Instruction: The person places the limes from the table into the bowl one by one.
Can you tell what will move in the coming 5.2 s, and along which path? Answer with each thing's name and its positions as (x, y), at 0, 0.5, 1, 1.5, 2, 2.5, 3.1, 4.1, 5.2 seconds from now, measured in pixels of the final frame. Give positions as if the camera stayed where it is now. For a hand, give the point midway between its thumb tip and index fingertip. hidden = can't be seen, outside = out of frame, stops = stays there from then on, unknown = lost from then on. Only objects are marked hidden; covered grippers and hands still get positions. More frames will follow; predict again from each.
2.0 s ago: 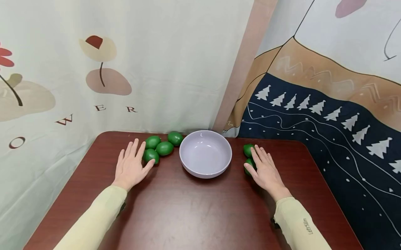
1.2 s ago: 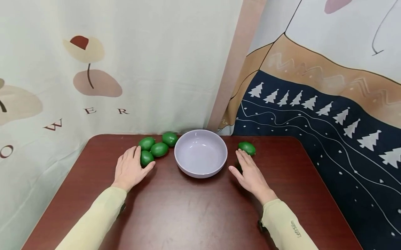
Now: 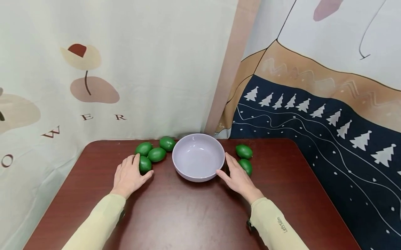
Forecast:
green lime: (144, 164) (145, 164) (145, 164) (143, 164) (143, 163) (146, 160) (152, 157) (167, 153) (177, 155)
left hand: (139, 163) (138, 163) (138, 163) (136, 164) (137, 162) (140, 158) (147, 156) (161, 152) (172, 155)

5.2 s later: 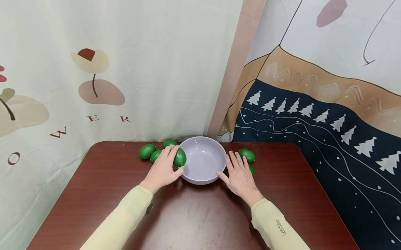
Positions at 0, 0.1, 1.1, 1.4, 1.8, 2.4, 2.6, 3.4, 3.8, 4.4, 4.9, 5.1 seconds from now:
green lime: (179, 157) (180, 158) (187, 162) (190, 163) (192, 164) (193, 167) (193, 167) (195, 163) stops
left hand: (174, 157) (175, 157) (184, 162) (187, 163) (189, 165) (189, 168) (189, 169) (187, 164) (180, 159) (161, 156) (156, 157) (155, 157)

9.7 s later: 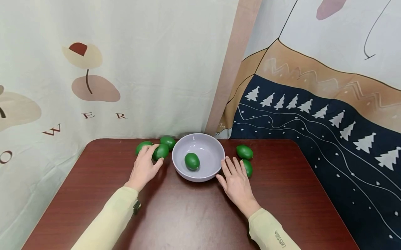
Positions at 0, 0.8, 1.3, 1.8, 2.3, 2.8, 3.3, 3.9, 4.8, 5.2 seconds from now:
green lime: (161, 152) (166, 149) (170, 150) (174, 151) (179, 155) (183, 158) (185, 161) (187, 162) (188, 165) (189, 167)
left hand: (154, 152) (160, 150) (164, 150) (169, 152) (174, 155) (178, 159) (180, 161) (181, 162) (183, 165) (183, 165)

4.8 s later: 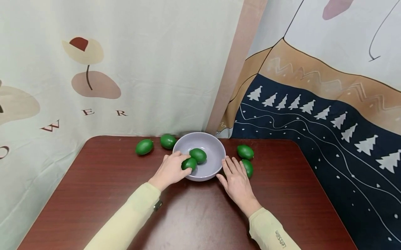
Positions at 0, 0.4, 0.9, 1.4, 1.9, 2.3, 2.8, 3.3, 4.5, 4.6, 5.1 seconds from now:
left hand: (184, 164) (184, 164) (180, 163) (170, 161) (156, 163) (146, 161) (139, 155) (138, 151) (140, 147) stops

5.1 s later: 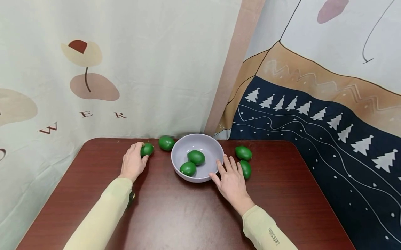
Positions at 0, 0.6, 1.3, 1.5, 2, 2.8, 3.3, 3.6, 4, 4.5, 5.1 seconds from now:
green lime: (147, 150) (147, 150) (147, 152) (148, 151) (148, 153) (152, 151) (156, 149) (158, 149) (161, 148) (165, 148) (169, 147)
left hand: (139, 150) (140, 150) (141, 151) (141, 151) (142, 152) (146, 151) (150, 150) (153, 149) (156, 149) (159, 148) (164, 148)

